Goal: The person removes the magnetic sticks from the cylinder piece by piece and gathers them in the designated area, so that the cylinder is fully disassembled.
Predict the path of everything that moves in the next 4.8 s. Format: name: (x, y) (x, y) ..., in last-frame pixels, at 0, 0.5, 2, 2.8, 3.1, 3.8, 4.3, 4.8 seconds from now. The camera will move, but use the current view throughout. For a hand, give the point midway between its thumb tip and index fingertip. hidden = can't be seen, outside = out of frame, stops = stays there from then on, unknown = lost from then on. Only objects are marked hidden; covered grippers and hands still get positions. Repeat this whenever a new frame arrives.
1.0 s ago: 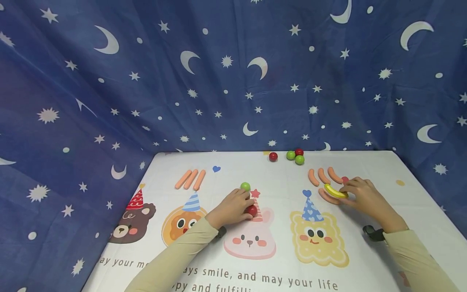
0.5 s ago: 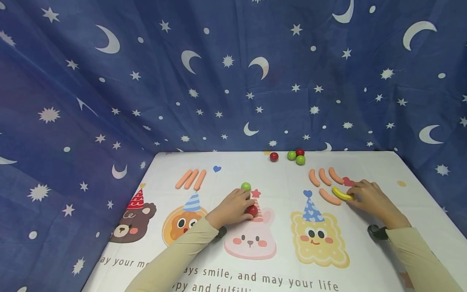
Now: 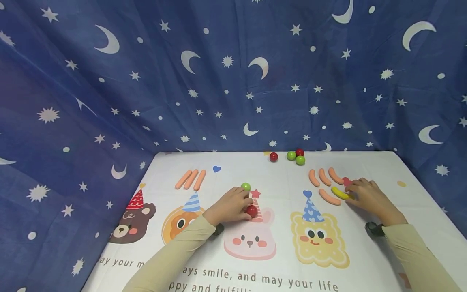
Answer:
small red toy apple: (252, 211) (252, 211) (257, 211) (258, 210) (258, 211) (259, 210) (260, 207) (261, 206)
curved pink toy sausage: hidden (243, 201) (247, 209) stops
left hand: (250, 212) (243, 191) (243, 207) stops
right hand: (345, 198) (307, 190) (255, 210) (256, 209) (256, 210) (258, 209) stops

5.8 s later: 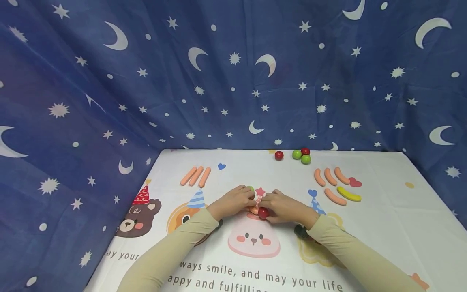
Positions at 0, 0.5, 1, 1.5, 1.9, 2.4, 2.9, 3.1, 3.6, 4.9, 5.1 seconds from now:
small red toy apple: (263, 213) (268, 214) (272, 202) (265, 174) (260, 161) stops
left hand: (253, 206) (252, 209) (251, 209) (251, 209) (249, 202) (249, 190) (249, 192) (250, 194) stops
right hand: (261, 213) (266, 216) (271, 203) (269, 179) (269, 189) (257, 208) (258, 210) (265, 208) (266, 208) (267, 206) (268, 205)

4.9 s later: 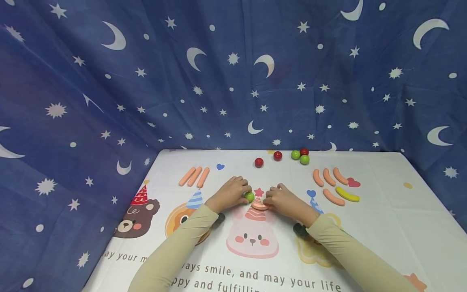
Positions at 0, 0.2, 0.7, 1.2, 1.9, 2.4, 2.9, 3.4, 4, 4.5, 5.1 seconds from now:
small green toy apple: (250, 196) (250, 196) (250, 196) (249, 197) (250, 197) (249, 197) (249, 197) (249, 197) (249, 196) (249, 196) (247, 177)
curved pink toy sausage: (260, 206) (260, 206) (261, 204) (265, 203) (298, 186) (336, 181) (357, 185) (358, 191) (356, 190) (354, 189) hidden
left hand: (249, 198) (249, 198) (249, 198) (249, 199) (249, 198) (249, 198) (249, 198) (249, 198) (249, 198) (249, 198) (242, 173)
right hand: (265, 206) (266, 205) (267, 203) (272, 200) (305, 189) (342, 187) (364, 191) (365, 196) (363, 193) (360, 192) (340, 183)

